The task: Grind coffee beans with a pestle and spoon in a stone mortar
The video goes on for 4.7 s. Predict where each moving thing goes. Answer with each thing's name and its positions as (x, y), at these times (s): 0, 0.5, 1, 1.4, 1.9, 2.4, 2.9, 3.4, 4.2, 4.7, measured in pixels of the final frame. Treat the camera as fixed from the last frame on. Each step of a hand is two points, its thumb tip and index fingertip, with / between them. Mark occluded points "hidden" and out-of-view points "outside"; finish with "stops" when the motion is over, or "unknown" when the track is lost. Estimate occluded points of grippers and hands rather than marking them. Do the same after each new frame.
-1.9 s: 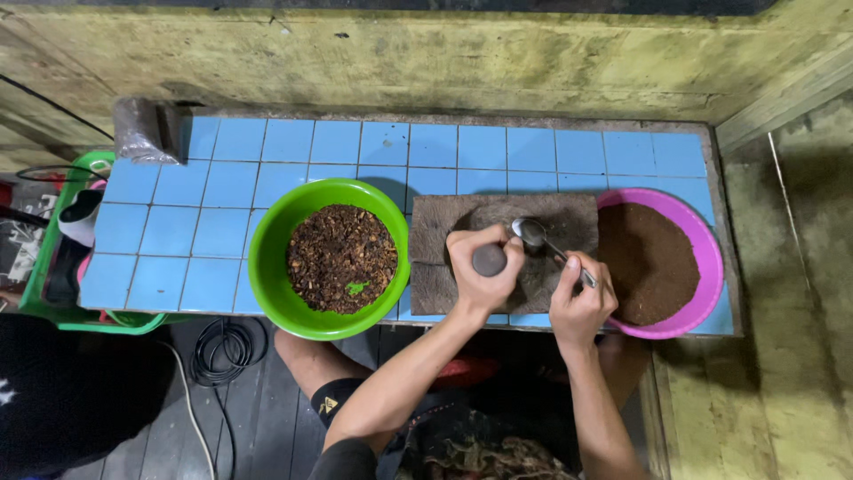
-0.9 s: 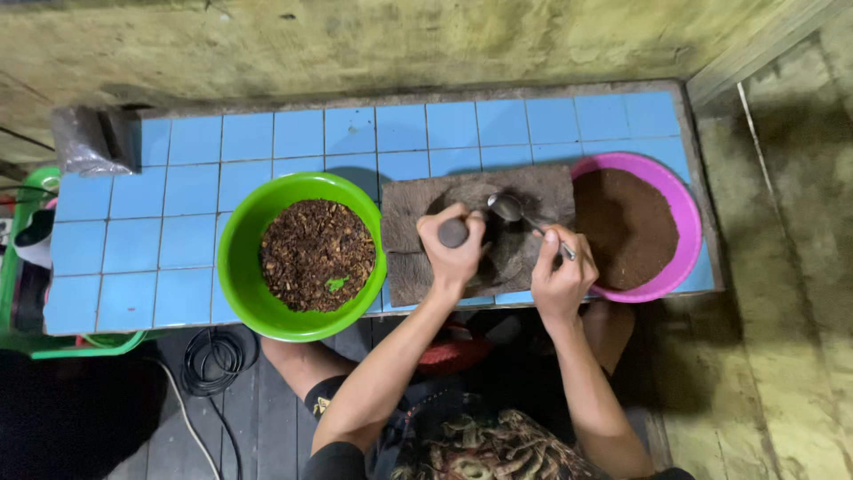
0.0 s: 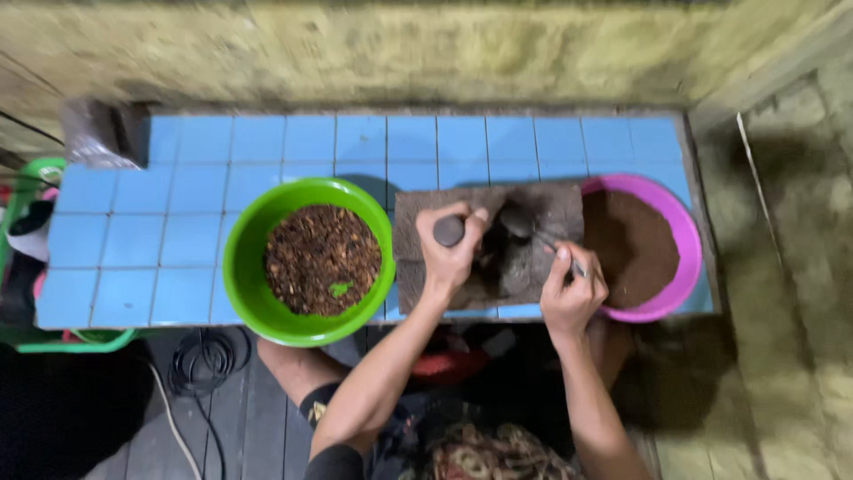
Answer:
dark brown pestle: (453, 232) (464, 245) (453, 253) (455, 240) (451, 265) (458, 252) (457, 261) (462, 257) (470, 251) (451, 252)
left hand: (483, 214)/(472, 247) (489, 227)/(474, 255) (476, 231)/(474, 263) (479, 212)/(474, 243) (480, 241)/(473, 272) (479, 234)/(472, 261) (479, 241)/(471, 269) (491, 234)/(485, 260) (483, 224)/(480, 253) (467, 225)/(468, 260)

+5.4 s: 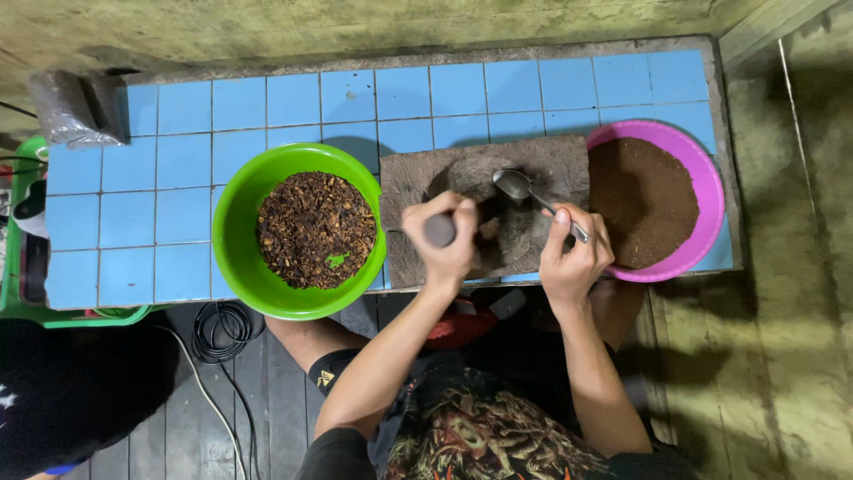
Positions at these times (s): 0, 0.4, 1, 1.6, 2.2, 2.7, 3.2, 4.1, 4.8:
dark brown pestle: (445, 228) (432, 220) (439, 219) (455, 219) (450, 227) (381, 224) stops
metal spoon: (538, 200) (541, 201) (541, 202) (538, 199) (543, 201) (534, 237) (535, 215) (537, 229) (526, 222)
left hand: (469, 200)/(467, 231) (454, 200)/(455, 234) (470, 198)/(462, 228) (483, 200)/(475, 226) (471, 202)/(466, 229) (312, 187)/(321, 225) (287, 207)/(301, 236) (292, 220)/(307, 245) (293, 224)/(307, 247)
right hand: (565, 209)/(553, 207) (566, 210)/(555, 208) (564, 209)/(554, 207) (564, 208)/(552, 207) (568, 209)/(557, 205) (558, 225)/(553, 220) (563, 214)/(557, 205) (570, 236)/(568, 234) (557, 224)/(550, 229)

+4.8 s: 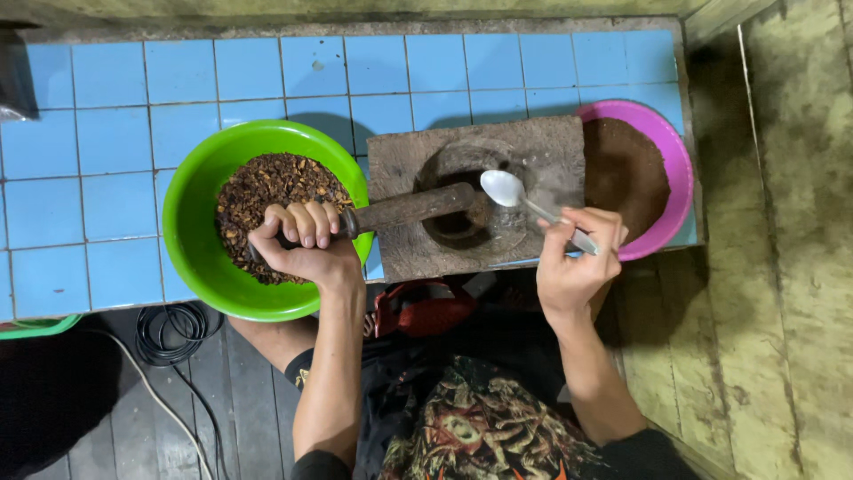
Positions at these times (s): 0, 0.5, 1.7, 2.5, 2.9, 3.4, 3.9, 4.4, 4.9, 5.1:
metal spoon: (536, 211) (514, 220) (521, 208) (529, 185) (501, 186) (473, 203) (490, 215) (498, 194) (471, 206) (474, 213)
left hand: (273, 218)/(291, 244) (274, 218)/(290, 243) (272, 220)/(289, 244) (273, 221)/(291, 246) (270, 235)/(298, 259) (268, 240)/(302, 259) (268, 241)/(303, 258) (266, 238)/(299, 258) (267, 241)/(299, 259) (266, 245)/(301, 261)
right hand: (568, 212)/(561, 218) (539, 217)/(533, 223) (550, 207)/(541, 206) (554, 179)/(549, 172) (520, 185)/(518, 182) (479, 211)/(470, 206) (507, 218)/(503, 214) (522, 195)/(514, 190) (480, 209)/(468, 204) (488, 234)/(476, 229)

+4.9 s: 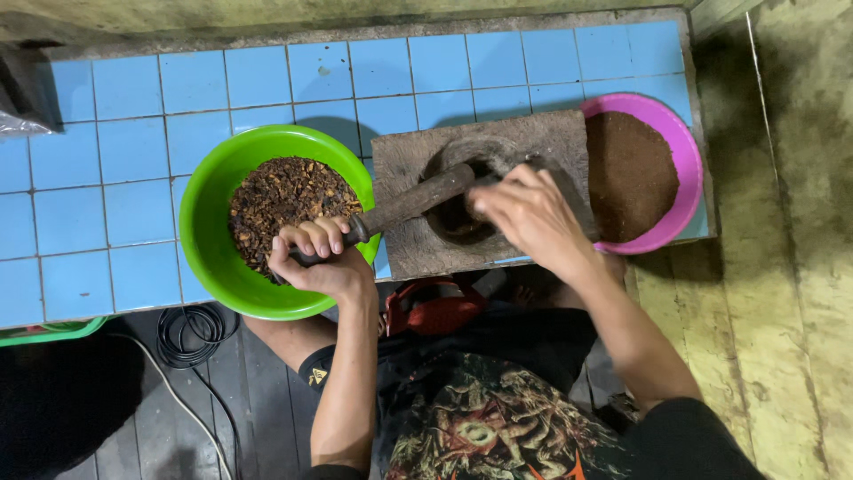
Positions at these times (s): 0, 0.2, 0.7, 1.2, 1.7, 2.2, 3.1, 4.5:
metal spoon: (476, 203) (478, 209) (495, 203) (487, 208) (489, 199) (479, 203) (500, 210) (485, 196)
right hand: (484, 206)/(473, 201) (493, 230)/(481, 225) (515, 217)/(503, 209) (504, 218)/(498, 217) (499, 200)/(493, 199) (487, 216)/(479, 212) (510, 210)/(507, 211) (497, 203)/(488, 202)

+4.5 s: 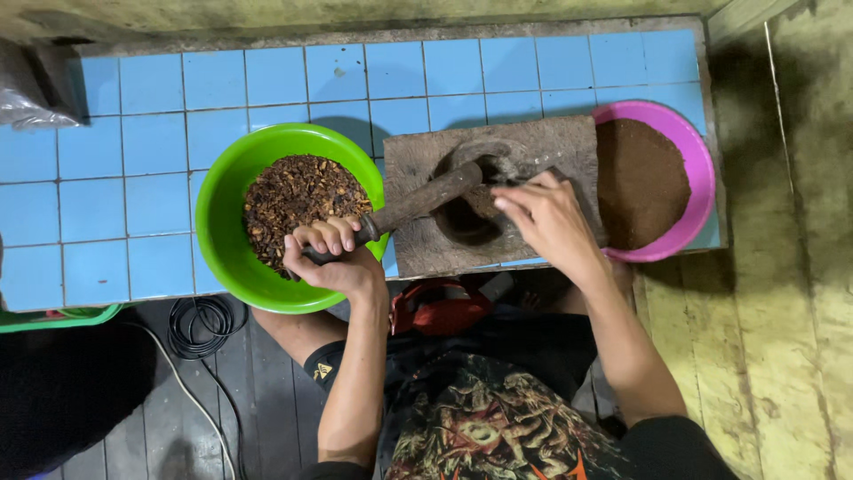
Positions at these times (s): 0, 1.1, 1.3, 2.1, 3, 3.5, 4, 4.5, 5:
right hand: (504, 205)/(496, 204) (514, 211)/(507, 211) (495, 209)/(487, 205) (521, 180)/(514, 189) (507, 195)/(517, 206) (506, 202)/(520, 212) (510, 208)/(520, 215) (510, 208)/(508, 204) (509, 201)/(504, 195)

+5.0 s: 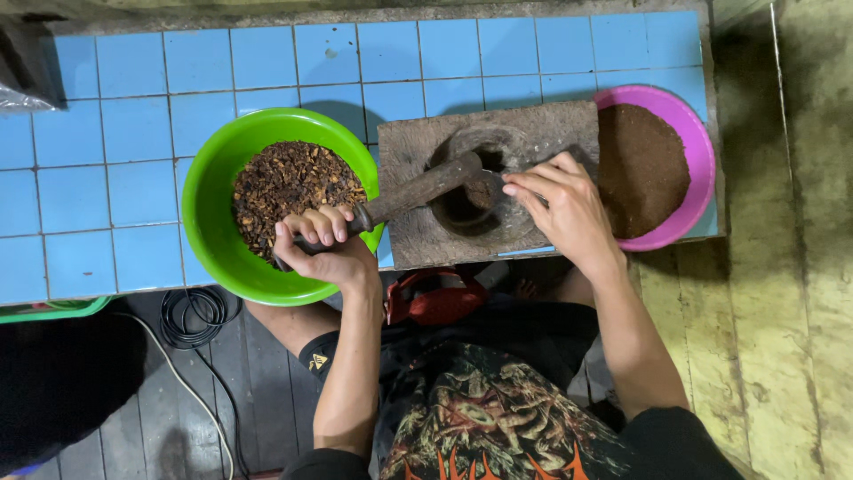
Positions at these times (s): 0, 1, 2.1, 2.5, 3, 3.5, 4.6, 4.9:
dark brown pestle: (384, 208) (383, 209) (382, 207) (383, 207) (384, 207) (394, 202) (463, 183) (488, 191)
metal spoon: (498, 183) (486, 191) (545, 170) (537, 178) (543, 179) (550, 168) (563, 170) (565, 171)
left hand: (278, 228)/(313, 245) (279, 228)/(314, 245) (278, 224)/(311, 243) (280, 222)/(313, 243) (282, 221)/(314, 244) (299, 197)/(332, 230) (486, 151)/(484, 195) (509, 162)/(501, 193)
right hand: (507, 190)/(501, 183) (499, 196)/(496, 196) (601, 163)/(562, 165) (564, 165)/(546, 171) (563, 163)/(550, 175) (577, 164)/(557, 167) (599, 172)/(570, 168) (599, 169)/(569, 166)

